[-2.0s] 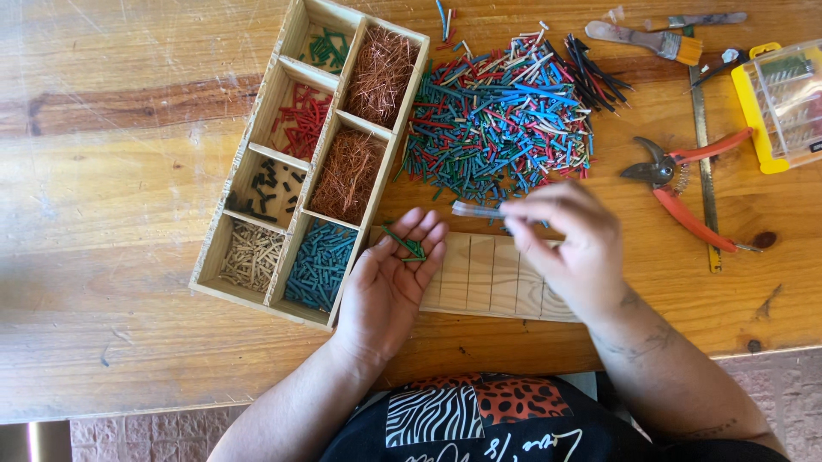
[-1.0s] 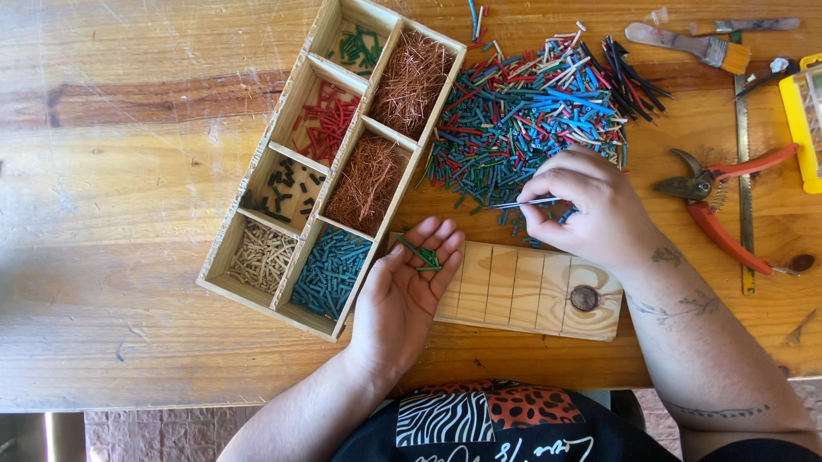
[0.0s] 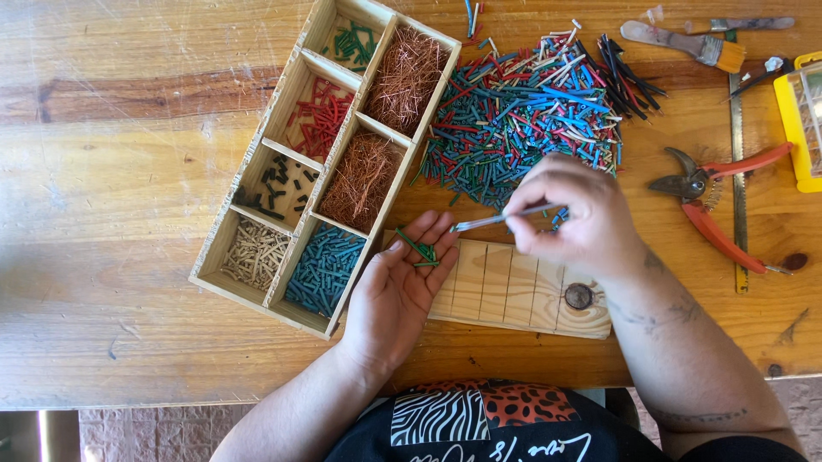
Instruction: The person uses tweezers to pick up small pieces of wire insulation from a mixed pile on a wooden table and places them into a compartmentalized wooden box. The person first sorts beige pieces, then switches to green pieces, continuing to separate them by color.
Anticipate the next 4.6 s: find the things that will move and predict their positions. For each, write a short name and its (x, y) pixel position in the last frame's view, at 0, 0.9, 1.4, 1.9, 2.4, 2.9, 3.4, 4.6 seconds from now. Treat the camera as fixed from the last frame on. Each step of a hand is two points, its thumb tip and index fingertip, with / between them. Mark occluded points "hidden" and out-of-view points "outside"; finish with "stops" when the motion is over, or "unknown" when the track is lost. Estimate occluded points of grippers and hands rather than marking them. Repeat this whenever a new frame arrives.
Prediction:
metal tweezers: (498, 219) (487, 236) (521, 218) (471, 233) (455, 148) (525, 216) (538, 198) (564, 258)
bunch of green wire insulation pieces: (421, 252) (422, 249) (422, 251) (424, 253) (428, 257) (433, 258) (438, 261) (440, 264)
left hand: (401, 245)/(433, 213) (400, 244)/(430, 211) (400, 245)/(432, 213) (405, 250)/(433, 216) (410, 252)/(442, 220) (411, 247)/(447, 225) (417, 252)/(453, 228) (422, 253)/(456, 228)
right hand: (507, 217)/(505, 211) (493, 238)/(487, 227) (511, 213)/(511, 209) (490, 231)/(477, 225) (456, 140)/(453, 141) (552, 218)/(547, 209) (551, 196)/(546, 191) (554, 250)/(565, 253)

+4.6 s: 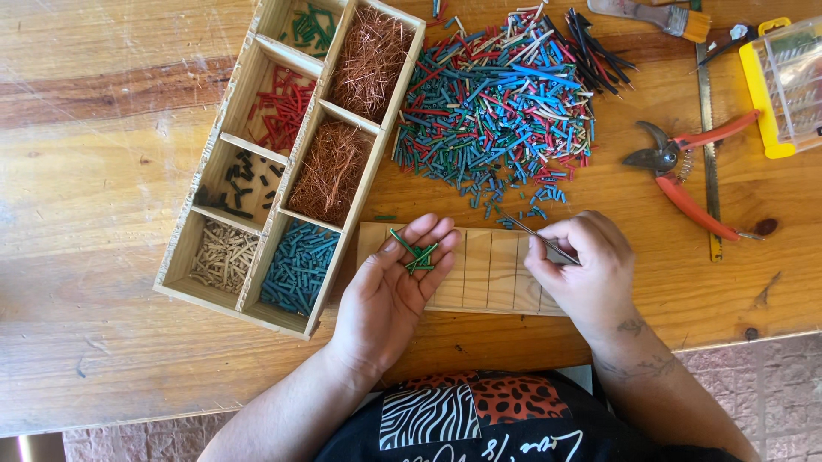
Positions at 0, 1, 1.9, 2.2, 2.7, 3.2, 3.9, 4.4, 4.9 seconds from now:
metal tweezers: (542, 240) (505, 275) (590, 225) (583, 229) (516, 225) (433, 211) (577, 207) (569, 209) (575, 213)
bunch of green wire insulation pieces: (417, 255) (440, 260) (472, 266) (473, 268) (457, 268) (461, 277) (450, 265) stops
left hand: (398, 245)/(432, 217) (418, 244)/(456, 220) (453, 243)/(494, 237) (453, 247)/(496, 239) (440, 248)/(476, 235) (443, 260)/(467, 248) (432, 249)/(466, 231) (436, 248)/(472, 233) (437, 246)/(474, 233)
right hand: (531, 232)/(543, 235) (509, 283)/(511, 280) (591, 225)/(596, 227) (584, 228)/(587, 229) (527, 221)/(530, 220) (423, 209)/(428, 217) (583, 206)/(586, 207) (573, 207)/(573, 211) (579, 211)/(581, 213)

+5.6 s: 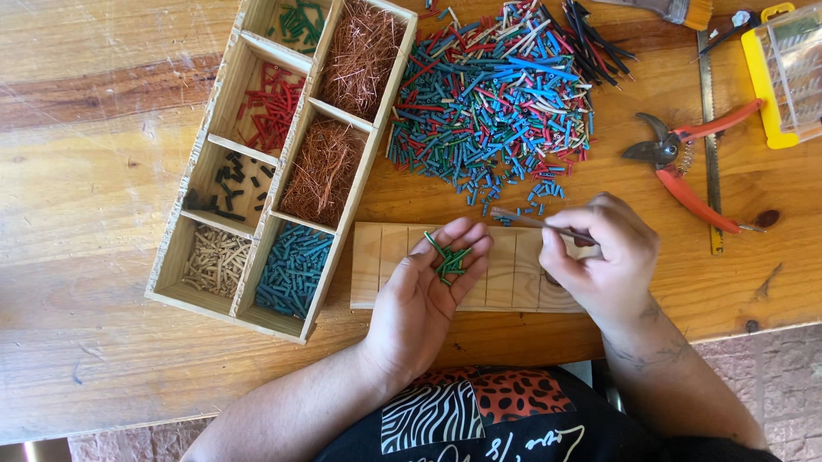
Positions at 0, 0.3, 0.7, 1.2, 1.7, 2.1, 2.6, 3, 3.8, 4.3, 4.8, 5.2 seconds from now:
metal tweezers: (539, 225) (532, 219) (532, 222) (539, 210) (525, 186) (522, 181) (568, 164) (549, 196) (544, 255) (542, 204) (539, 249) (517, 164)
right hand: (548, 222)/(554, 223) (538, 218)/(539, 222) (536, 218)/(540, 224) (546, 211)/(550, 211) (542, 175)/(534, 175) (539, 164)/(529, 174) (563, 161)/(568, 161) (548, 189)/(562, 201) (516, 252)/(535, 252) (543, 199)/(562, 214) (512, 248)/(530, 246) (526, 164)/(528, 159)

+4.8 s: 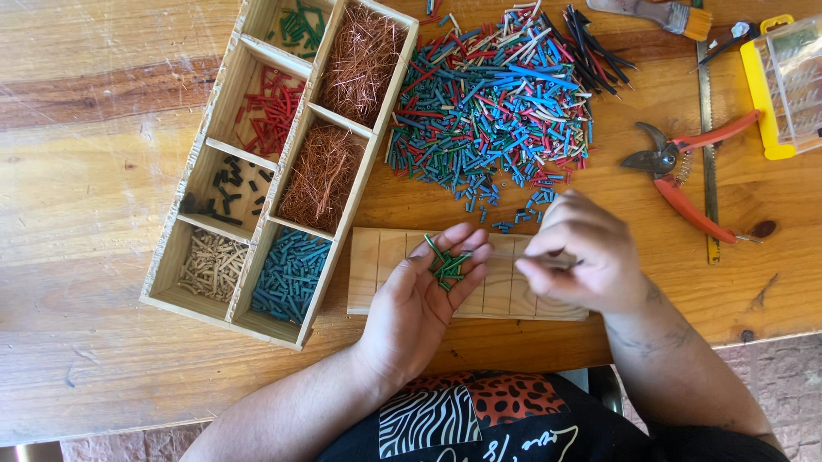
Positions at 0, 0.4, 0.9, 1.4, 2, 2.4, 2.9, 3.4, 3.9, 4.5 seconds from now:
metal tweezers: (539, 261) (519, 174) (492, 244) (533, 179) (537, 184) (529, 178) (505, 190) (493, 179) (512, 199) (498, 191)
bunch of green wire insulation pieces: (448, 266) (450, 270) (440, 261) (443, 265) (441, 262) (444, 264) (441, 259) (442, 261) (431, 255) (440, 263)
left hand: (428, 248)/(468, 230) (432, 249)/(471, 235) (422, 243)/(458, 223) (426, 244)/(463, 228) (424, 244)/(462, 224) (427, 245)/(464, 227) (423, 241)/(459, 221) (424, 242)/(463, 224) (413, 239)/(447, 216) (422, 244)/(461, 226)
right hand: (513, 259)/(531, 257) (528, 175)/(530, 170) (504, 242)/(506, 234) (547, 177)/(542, 173) (550, 182)/(552, 182) (539, 177)/(537, 174) (522, 185)/(520, 184) (499, 173)/(499, 176) (526, 197)/(526, 200) (510, 190)/(506, 191)

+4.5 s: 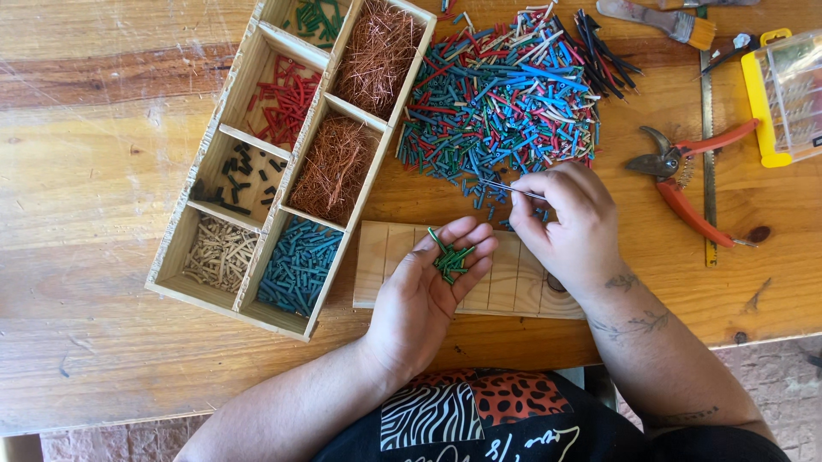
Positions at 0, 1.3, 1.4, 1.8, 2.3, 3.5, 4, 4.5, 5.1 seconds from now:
metal tweezers: (510, 189) (516, 146) (519, 146) (509, 147) (507, 158) (489, 163) (491, 190) (479, 174) (482, 178)
bunch of green wire insulation pieces: (450, 259) (443, 254) (441, 253) (440, 249) (433, 240) (434, 241) (430, 240) (440, 247) (436, 246)
left hand: (433, 240)/(471, 223) (426, 237)/(461, 218) (425, 237)/(458, 210) (424, 234)/(457, 207) (416, 226)/(448, 199) (418, 227)/(451, 201) (414, 227)/(446, 198) (424, 235)/(457, 208) (418, 232)/(452, 205)
right hand: (522, 188)/(518, 189) (542, 146)/(528, 140) (536, 142)/(527, 136) (521, 140)/(515, 140) (521, 154)/(516, 150) (497, 155)/(492, 156) (507, 183)/(497, 185) (491, 166)/(481, 169) (497, 172)/(488, 177)

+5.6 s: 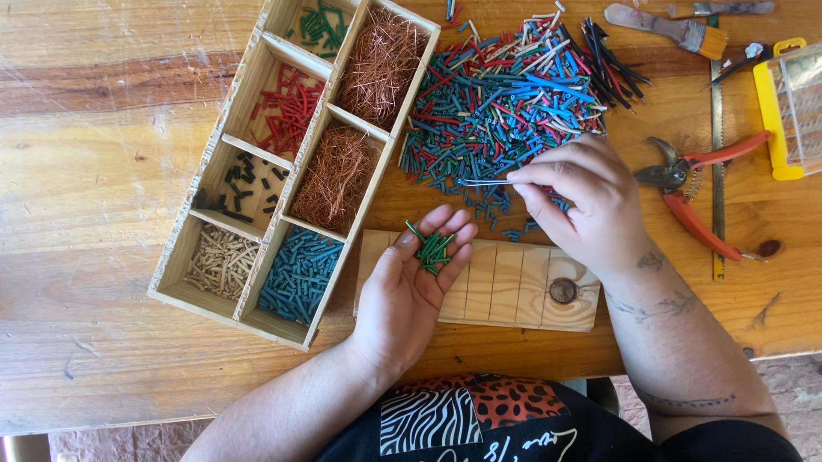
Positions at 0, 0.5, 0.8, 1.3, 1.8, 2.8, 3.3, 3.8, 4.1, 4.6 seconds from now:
metal tweezers: (501, 182) (492, 193) (498, 178) (498, 214) (494, 179) (495, 169) (476, 228) (481, 166) (495, 196) (499, 168)
right hand: (522, 180)/(513, 176) (514, 187)/(504, 183) (513, 177)/(506, 169) (519, 211)/(510, 208) (505, 175)/(496, 171) (499, 169)/(495, 162) (486, 225)/(481, 218) (497, 164)/(489, 160) (515, 192)/(505, 188) (506, 170)/(503, 159)

